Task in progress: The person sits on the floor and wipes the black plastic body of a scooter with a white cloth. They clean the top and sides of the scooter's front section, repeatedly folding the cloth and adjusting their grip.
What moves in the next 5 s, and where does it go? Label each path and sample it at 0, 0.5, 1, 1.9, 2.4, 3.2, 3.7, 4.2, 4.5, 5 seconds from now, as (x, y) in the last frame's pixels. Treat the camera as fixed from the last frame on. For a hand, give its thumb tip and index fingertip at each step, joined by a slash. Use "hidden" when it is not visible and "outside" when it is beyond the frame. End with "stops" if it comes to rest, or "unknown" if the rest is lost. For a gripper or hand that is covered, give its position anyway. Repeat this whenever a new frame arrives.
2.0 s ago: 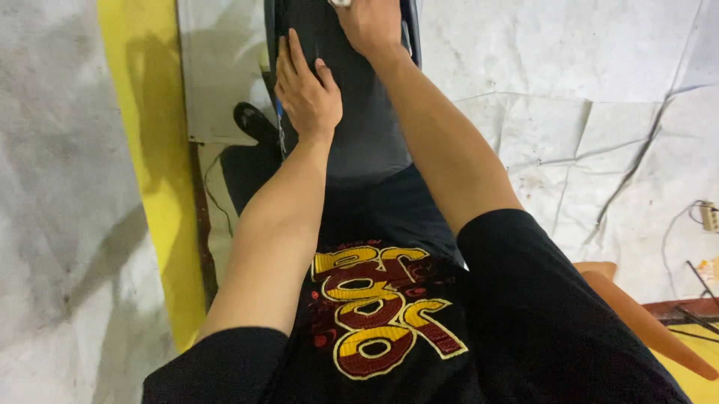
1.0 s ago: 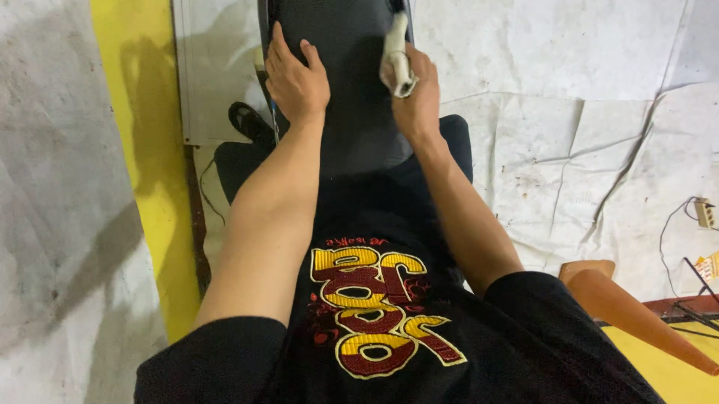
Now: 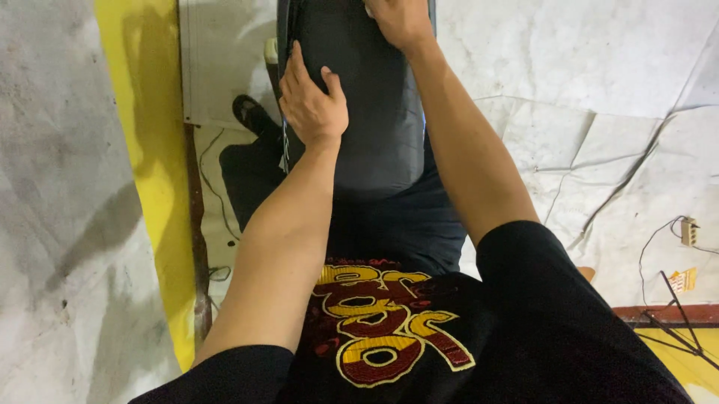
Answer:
white cloth: (368, 9) (415, 117) (431, 133) (378, 3) (368, 74) (353, 174) (309, 160) (294, 105) (331, 117) (315, 111)
left hand: (326, 68)/(294, 44) (326, 76)/(297, 54) (323, 77)/(293, 58) (324, 62)/(294, 41) (326, 64)/(295, 42) (306, 82)/(298, 65) (280, 144)/(276, 128) (263, 107)/(253, 87) (330, 108)/(274, 88) (298, 108)/(284, 80)
right hand: outside/(375, 5) (409, 136)/(416, 100) (410, 153)/(437, 115) (386, 2)/outside unknown

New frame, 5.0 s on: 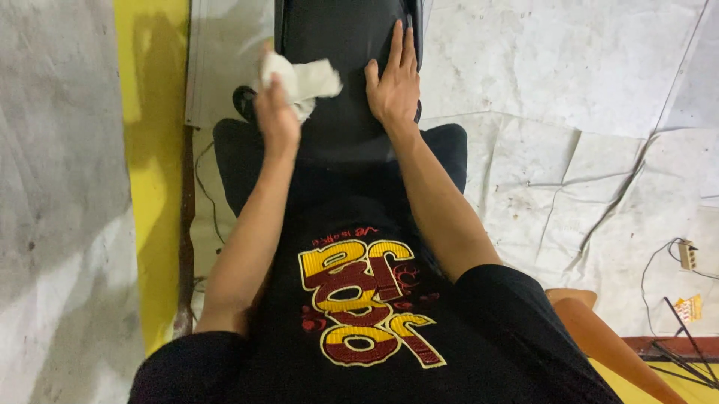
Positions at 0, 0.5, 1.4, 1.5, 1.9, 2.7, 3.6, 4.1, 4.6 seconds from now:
white cloth: (297, 83) (314, 53) outside outside (307, 110) (400, 105) outside (326, 12) (413, 89)
left hand: (278, 76)/(267, 52) (342, 83)/(326, 38) outside (344, 1)/outside (323, 145)/(326, 110) (392, 109)/(372, 68) (320, 55)/(286, 37) (317, 58)/(287, 34) (313, 62)/(286, 47)
right hand: (374, 60)/(402, 21) (375, 38)/(413, 17) (379, 39)/(415, 20) (379, 41)/(413, 21) (377, 47)/(410, 28) (439, 99)/(387, 87) (372, 9)/outside (311, 39)/outside (430, 97)/(425, 97)

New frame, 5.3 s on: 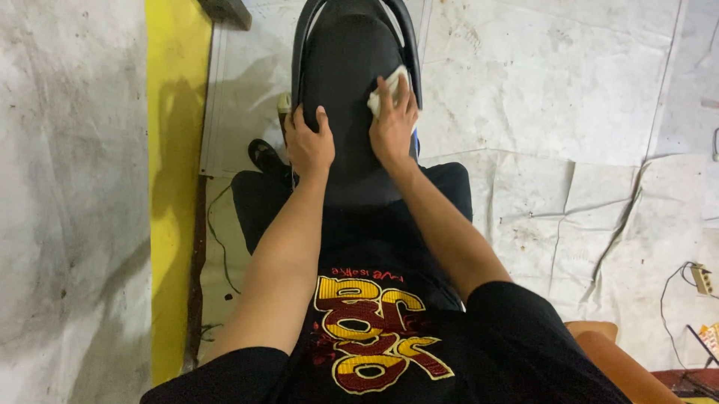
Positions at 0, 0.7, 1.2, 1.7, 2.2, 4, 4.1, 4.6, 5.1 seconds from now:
white cloth: (390, 92) (328, 41) (376, 43) (402, 124) (306, 153) hidden hidden (350, 145) (278, 147)
left hand: (321, 109)/(299, 108) (318, 108)/(300, 105) (312, 107)/(298, 106) (306, 113)/(295, 106) (278, 143)/(303, 126) unknown
right hand: (385, 117)/(380, 80) (318, 68)/(300, 44) (388, 75)/(368, 49) (407, 153)/(403, 120) (311, 167)/(311, 122) (382, 84)/(388, 57) (382, 84)/(388, 58) (386, 93)/(394, 68) (381, 120)/(386, 92)

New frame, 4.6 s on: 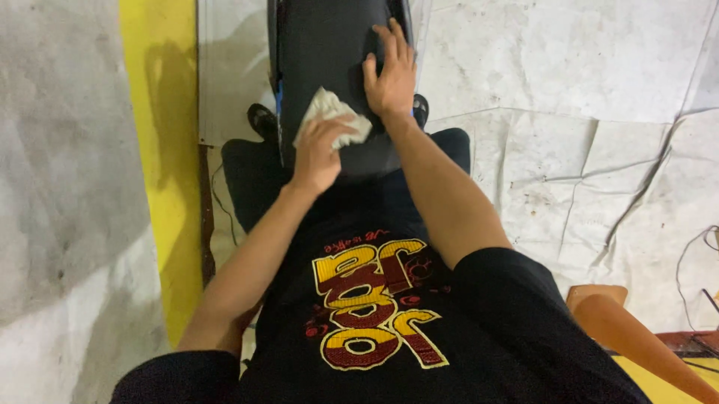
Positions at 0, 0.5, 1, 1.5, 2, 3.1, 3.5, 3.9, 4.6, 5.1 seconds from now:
white cloth: (333, 119) (257, 124) (404, 99) (387, 45) outside (347, 42) (311, 25) outside (327, 78) (355, 98)
left hand: (327, 146)/(353, 133) (256, 134)/(247, 123) (301, 81)/(284, 57) (306, 70)/(271, 67) (306, 68)/(269, 56) (303, 75)/(267, 61) (301, 77)/(265, 62) (299, 75)/(263, 58) (296, 88)/(266, 75) (295, 110)/(286, 84)
right hand: (372, 58)/(379, 28) (366, 88)/(369, 57) (411, 103)/(426, 82) (388, 58)/(394, 30) (298, 8)/outside (364, 33)/(358, 23) (313, 45)/(301, 19) outside (344, 82)/(339, 79) (368, 112)/(369, 90)

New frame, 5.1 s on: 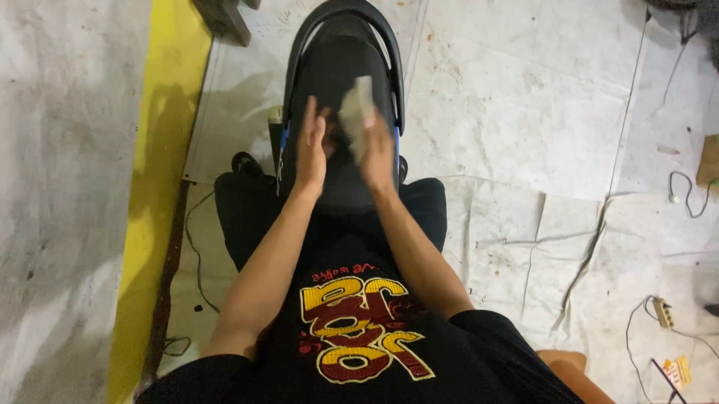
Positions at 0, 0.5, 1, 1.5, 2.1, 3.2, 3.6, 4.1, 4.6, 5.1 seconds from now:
white cloth: (357, 112) (275, 121) (311, 138) (327, 70) (328, 13) (279, 167) (315, 133) (411, 150) (414, 128) (391, 56)
left hand: (305, 115)/(298, 97) (287, 121)/(281, 115) (314, 155)/(303, 120) (322, 89)/(315, 48) (328, 24)/(322, 6) (286, 166)/(278, 157) (322, 138)/(314, 132) (347, 117)/(333, 95) (301, 89)/(271, 94) (303, 90)/(274, 88)
right hand: (369, 123)/(369, 109) (363, 99)/(366, 83) (350, 57)/(363, 29) (356, 42)/(364, 15) (358, 42)/(366, 15) (364, 72)/(375, 49) (363, 138)/(377, 114) (434, 136)/(413, 127) (412, 122)/(418, 116) (387, 57)/(391, 49)

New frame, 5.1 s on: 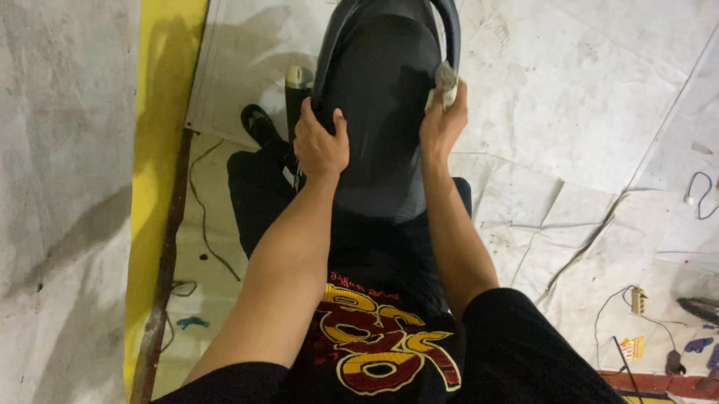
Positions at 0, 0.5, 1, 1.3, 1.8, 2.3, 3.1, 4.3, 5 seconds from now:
white cloth: (445, 85) (355, 29) (451, 7) (410, 33) (371, 151) (380, 163) (297, 178) (396, 26) (355, 56)
left hand: (338, 109)/(304, 99) (336, 107)/(305, 89) (336, 106)/(305, 87) (335, 104)/(304, 86) (331, 105)/(302, 92) (326, 115)/(301, 104) (288, 179)/(298, 159) (393, 30)/(400, 1) (356, 65)/(351, 33)
right hand: (441, 87)/(446, 76) (348, 39)/(348, 11) (476, 2)/outside (421, 46)/(408, 23) (372, 164)/(367, 145) (382, 162)/(392, 140) (360, 196)/(378, 157) (404, 68)/(425, 40) (404, 67)/(425, 33)

